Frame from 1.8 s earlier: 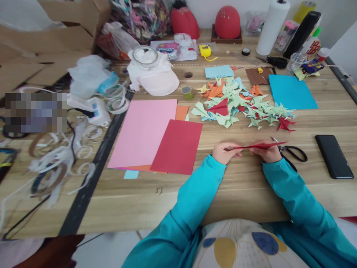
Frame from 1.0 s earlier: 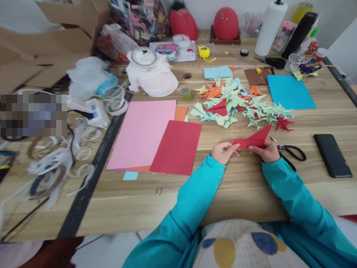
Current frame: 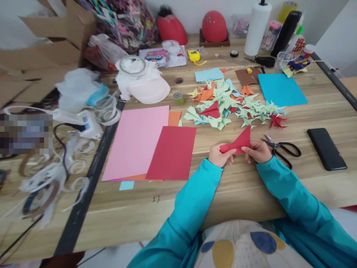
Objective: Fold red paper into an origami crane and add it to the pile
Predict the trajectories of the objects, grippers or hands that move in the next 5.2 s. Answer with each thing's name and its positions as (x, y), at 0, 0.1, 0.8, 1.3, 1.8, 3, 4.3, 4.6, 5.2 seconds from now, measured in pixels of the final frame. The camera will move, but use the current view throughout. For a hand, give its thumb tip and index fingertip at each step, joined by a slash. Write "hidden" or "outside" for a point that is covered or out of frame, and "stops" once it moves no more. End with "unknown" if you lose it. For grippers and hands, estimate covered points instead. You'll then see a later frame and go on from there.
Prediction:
left hand: (240, 149)/(235, 152) (239, 148)/(233, 151) (240, 150)/(235, 150) (243, 153)/(236, 149) (243, 156)/(235, 146) (232, 146)/(227, 140) (240, 149)/(234, 143) (242, 151)/(234, 145) (239, 150)/(231, 143)
right hand: (242, 149)/(244, 153) (242, 149)/(242, 149) (241, 150)/(240, 149) (239, 153)/(239, 152) (239, 153)/(239, 148) (247, 144)/(247, 136) (242, 149)/(243, 144) (239, 153)/(241, 142) (242, 152)/(241, 138)

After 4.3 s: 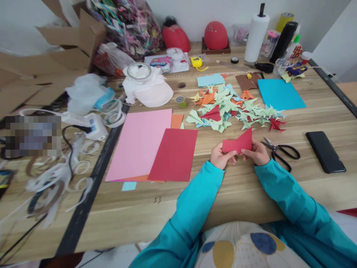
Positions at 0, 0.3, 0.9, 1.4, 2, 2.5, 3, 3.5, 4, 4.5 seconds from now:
folded red paper: (239, 143) (239, 144) (236, 143) (227, 138) (234, 143) (241, 146) (236, 150) stops
left hand: (240, 151)/(234, 145) (242, 153)/(234, 147) (239, 152)/(231, 145) (230, 147)/(222, 144) (234, 149)/(221, 135) (237, 155)/(239, 154) (230, 158)/(231, 158) (220, 153)/(223, 153) (230, 157)/(232, 154) (231, 158)/(234, 156)
right hand: (242, 151)/(243, 146) (239, 154)/(241, 144) (242, 153)/(241, 140) (249, 146)/(249, 136) (242, 149)/(240, 149) (240, 153)/(235, 153) (235, 156)/(233, 157) (240, 153)/(237, 154) (239, 154)/(234, 155) (235, 157)/(232, 158)

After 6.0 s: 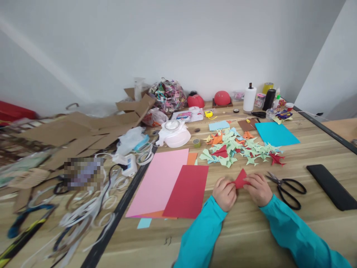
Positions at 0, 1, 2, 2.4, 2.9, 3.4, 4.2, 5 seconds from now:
folded red paper: (240, 179) (240, 180) (240, 180) (241, 180) (243, 179) (237, 179) (238, 180) (245, 193)
left hand: (236, 191)/(238, 189) (238, 191)/(241, 191) (239, 194)/(242, 192) (235, 192)/(238, 189) (236, 191)/(239, 186) (233, 190)/(237, 186) (231, 184)/(225, 172) (242, 190)/(243, 190)
right hand: (248, 186)/(244, 188) (244, 190)/(240, 191) (242, 191)/(238, 192) (248, 187)/(242, 188) (248, 186)/(242, 186) (249, 185)/(245, 186) (247, 182)/(247, 172) (241, 189)/(244, 191)

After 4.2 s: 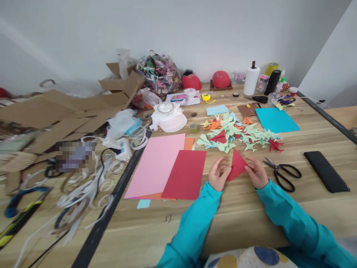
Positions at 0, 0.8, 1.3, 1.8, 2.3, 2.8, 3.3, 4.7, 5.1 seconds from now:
folded red paper: (236, 165) (243, 177) (243, 179) (242, 180) (241, 182) (243, 178) (244, 176) stops
left hand: (229, 169)/(224, 157) (239, 174)/(241, 175) (239, 175)/(240, 178) (239, 175)/(239, 177) (239, 174)/(240, 177) (238, 175)/(239, 178) (237, 176)/(239, 176) (240, 179)/(241, 180) (239, 177)/(240, 178)
right hand: (245, 167)/(245, 157) (239, 174)/(241, 175) (245, 165)/(244, 169) (245, 165)/(242, 170) (245, 165)/(244, 168) (245, 165)/(245, 166) (242, 171)/(242, 168) (252, 160)/(252, 159) (244, 171)/(243, 168)

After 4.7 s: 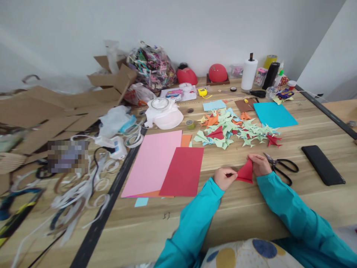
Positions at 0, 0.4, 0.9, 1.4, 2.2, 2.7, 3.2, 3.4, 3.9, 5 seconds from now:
folded red paper: (245, 172) (244, 170) (245, 172) (242, 170) (235, 162) (235, 167) (231, 166) (231, 163) (229, 166) (222, 161)
black-handled scissors: (281, 166) (281, 166) (281, 166) (281, 166) (281, 166) (281, 166) (281, 166) (281, 166) (281, 166) (249, 169)
left hand: (238, 175)/(239, 176) (237, 173)/(238, 174) (238, 175)/(239, 176) (236, 171)/(237, 172) (229, 163)/(226, 158) (236, 176)/(234, 162) (230, 166)/(229, 164) (232, 165)/(230, 165) (231, 163)/(232, 163) (223, 156)/(223, 159)
right hand: (250, 156)/(250, 155) (242, 167)/(241, 164) (247, 158)/(245, 159) (244, 161)/(244, 160) (241, 166)/(244, 150) (242, 167)/(240, 155) (241, 167)/(242, 170) (240, 168)/(241, 171) (258, 167)/(257, 164) (249, 160)/(239, 168)

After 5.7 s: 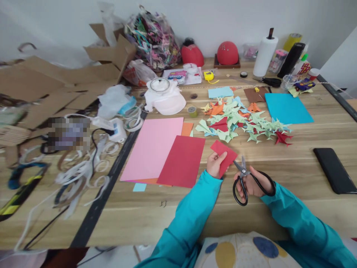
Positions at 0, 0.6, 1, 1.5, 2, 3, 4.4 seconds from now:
folded red paper: (225, 156) (228, 162) (228, 162) (229, 161) (230, 161) (230, 161) (232, 164)
left hand: (228, 152)/(228, 154) (236, 164)/(237, 160) (238, 164)/(241, 161) (238, 164)/(239, 165) (239, 165)/(239, 168) (237, 164)/(237, 167) (240, 169)/(243, 166)
right hand: (247, 165)/(236, 180) (254, 166)/(238, 163) (254, 167)/(239, 161) (253, 167)/(238, 163) (253, 173)/(238, 167) (261, 162)/(239, 171) (259, 166)/(238, 173)

